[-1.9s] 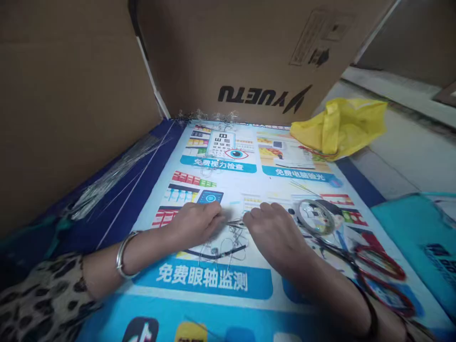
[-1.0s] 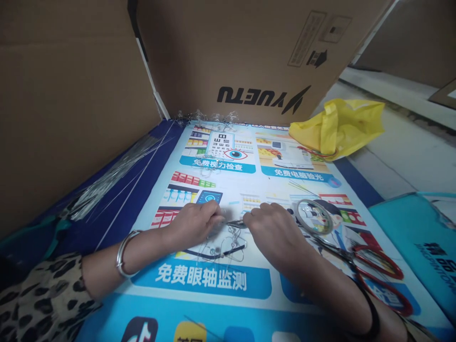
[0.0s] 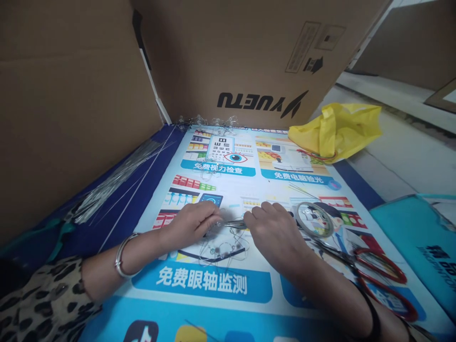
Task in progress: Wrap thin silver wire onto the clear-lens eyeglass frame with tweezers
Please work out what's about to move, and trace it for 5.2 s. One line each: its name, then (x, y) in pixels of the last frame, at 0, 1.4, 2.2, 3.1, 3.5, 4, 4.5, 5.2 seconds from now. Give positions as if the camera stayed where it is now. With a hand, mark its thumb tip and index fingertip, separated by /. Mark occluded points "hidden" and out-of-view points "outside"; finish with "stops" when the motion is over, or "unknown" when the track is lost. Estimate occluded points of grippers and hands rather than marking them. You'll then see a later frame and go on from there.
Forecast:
yellow-handled needle-nose pliers: (243, 223) (242, 225) (249, 218) (242, 221) (244, 219) (250, 200) (263, 205) (263, 205)
looped silver wire frame: (224, 241) (226, 242) (224, 239) (224, 239) (224, 238) (226, 228) (225, 223) (219, 225)
left hand: (220, 215)/(217, 222) (220, 224)/(217, 228) (217, 217)/(218, 221) (219, 221)/(219, 226) (220, 217)/(220, 218) (220, 229)/(227, 208) (214, 215)/(222, 202) (211, 233)/(212, 227)
right hand: (254, 222)/(252, 227) (254, 224)/(252, 230) (261, 215)/(258, 221) (253, 219)/(251, 223) (253, 217)/(251, 222) (248, 205)/(249, 193) (241, 221)/(234, 216) (232, 218)/(223, 215)

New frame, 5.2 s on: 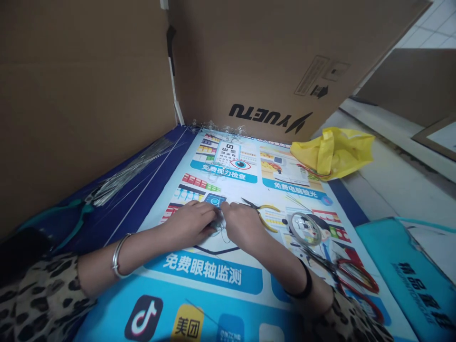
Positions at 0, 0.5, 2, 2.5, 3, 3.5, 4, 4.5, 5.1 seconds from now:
looped silver wire frame: (221, 223) (225, 223) (226, 220) (228, 215) (231, 219) (229, 220) (228, 220) (225, 221) (220, 224)
left hand: (214, 229)/(215, 224) (215, 228)/(216, 220) (204, 249)/(217, 239) (225, 253)/(231, 223) (224, 256)/(231, 235) (222, 258)/(230, 236) (221, 257)/(229, 236) (223, 257)/(228, 236) (224, 255)/(226, 234)
right hand: (234, 218)/(225, 214) (237, 255)/(231, 237) (236, 254)/(226, 246) (245, 238)/(239, 223) (251, 230)/(245, 220) (243, 238)/(236, 231) (243, 234)/(240, 237) (240, 231)/(236, 232) (232, 214)/(221, 204)

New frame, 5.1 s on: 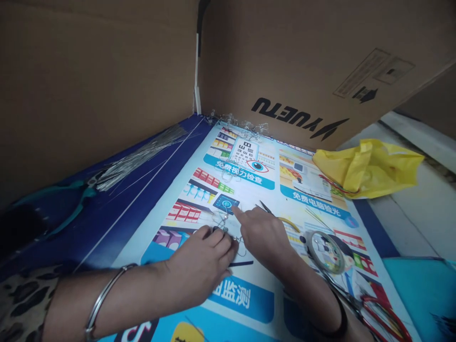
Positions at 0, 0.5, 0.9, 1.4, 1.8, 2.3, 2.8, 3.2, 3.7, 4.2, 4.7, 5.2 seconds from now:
left hand: (234, 269)/(237, 244) (218, 249)/(232, 237) (218, 221)/(226, 220) (217, 221)/(226, 219) (216, 222)/(225, 220) (208, 241)/(229, 241) (212, 250)/(235, 240) (214, 259)/(235, 244) (213, 255)/(234, 246) (214, 257)/(234, 247) (214, 260)/(235, 246) (216, 262)/(234, 245)
right hand: (245, 222)/(233, 208) (242, 220)/(233, 206) (242, 220)/(232, 206) (243, 220)/(232, 205) (242, 219)/(233, 206) (250, 225)/(242, 214) (245, 260)/(236, 246) (243, 266)/(236, 250) (248, 273)/(239, 264) (255, 263)/(249, 249) (256, 256)/(250, 254) (251, 239)/(242, 218)

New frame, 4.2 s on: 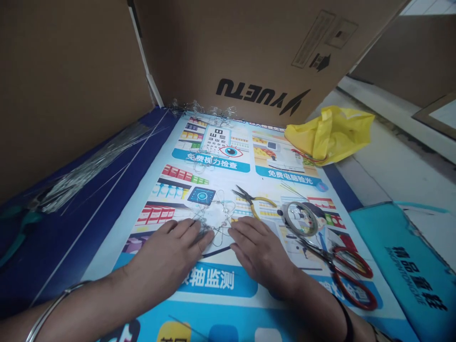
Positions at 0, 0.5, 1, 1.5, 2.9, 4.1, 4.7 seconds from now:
looped silver wire frame: (215, 219) (213, 221) (210, 222) (213, 218) (211, 205) (214, 205) (212, 195)
left hand: (193, 250)/(214, 236) (194, 254)/(214, 234) (196, 255)/(212, 234) (193, 246)/(214, 231) (213, 191)/(208, 198) (207, 219)/(217, 191) (203, 213)/(212, 185)
right hand: (234, 246)/(227, 234) (234, 240)/(229, 239) (228, 224)/(217, 206) (231, 233)/(219, 221) (229, 188)/(222, 195) (221, 214)/(219, 195) (222, 206)/(222, 189)

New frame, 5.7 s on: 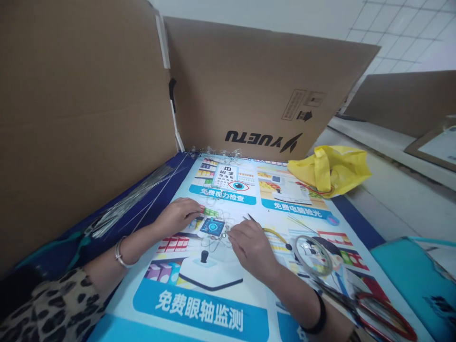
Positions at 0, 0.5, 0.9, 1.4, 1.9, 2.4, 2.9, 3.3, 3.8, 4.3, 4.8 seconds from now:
small silver wire piece: (212, 199) (213, 197) (216, 198) (219, 173) (207, 178) (218, 183) (218, 185) (216, 182) (218, 189) (219, 190) (215, 191)
left hand: (201, 213)/(204, 212) (206, 200)/(215, 199) (211, 202)/(217, 203) (219, 172)/(216, 176) (207, 175)/(204, 175) (219, 189)/(223, 182) (221, 191)/(226, 186) (215, 179)/(218, 174) (220, 191)/(224, 186) (220, 194)/(223, 190) (224, 189)/(224, 183)

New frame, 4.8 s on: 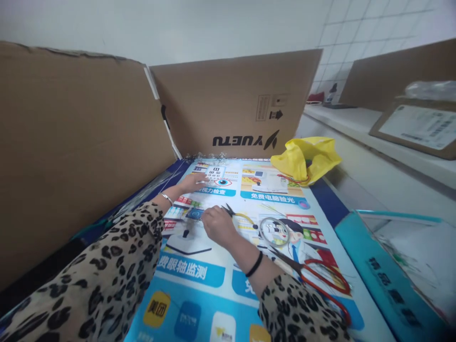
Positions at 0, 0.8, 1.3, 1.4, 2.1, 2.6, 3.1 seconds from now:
left hand: (207, 185)/(209, 182) (185, 224)/(192, 210) (188, 221)/(194, 206) (188, 221)/(194, 206) stops
right hand: (205, 221)/(203, 221) (204, 222)/(204, 213) (208, 217)/(207, 206) (209, 217)/(208, 205) (209, 217)/(209, 210) (208, 217)/(208, 210) (204, 212)/(204, 209)

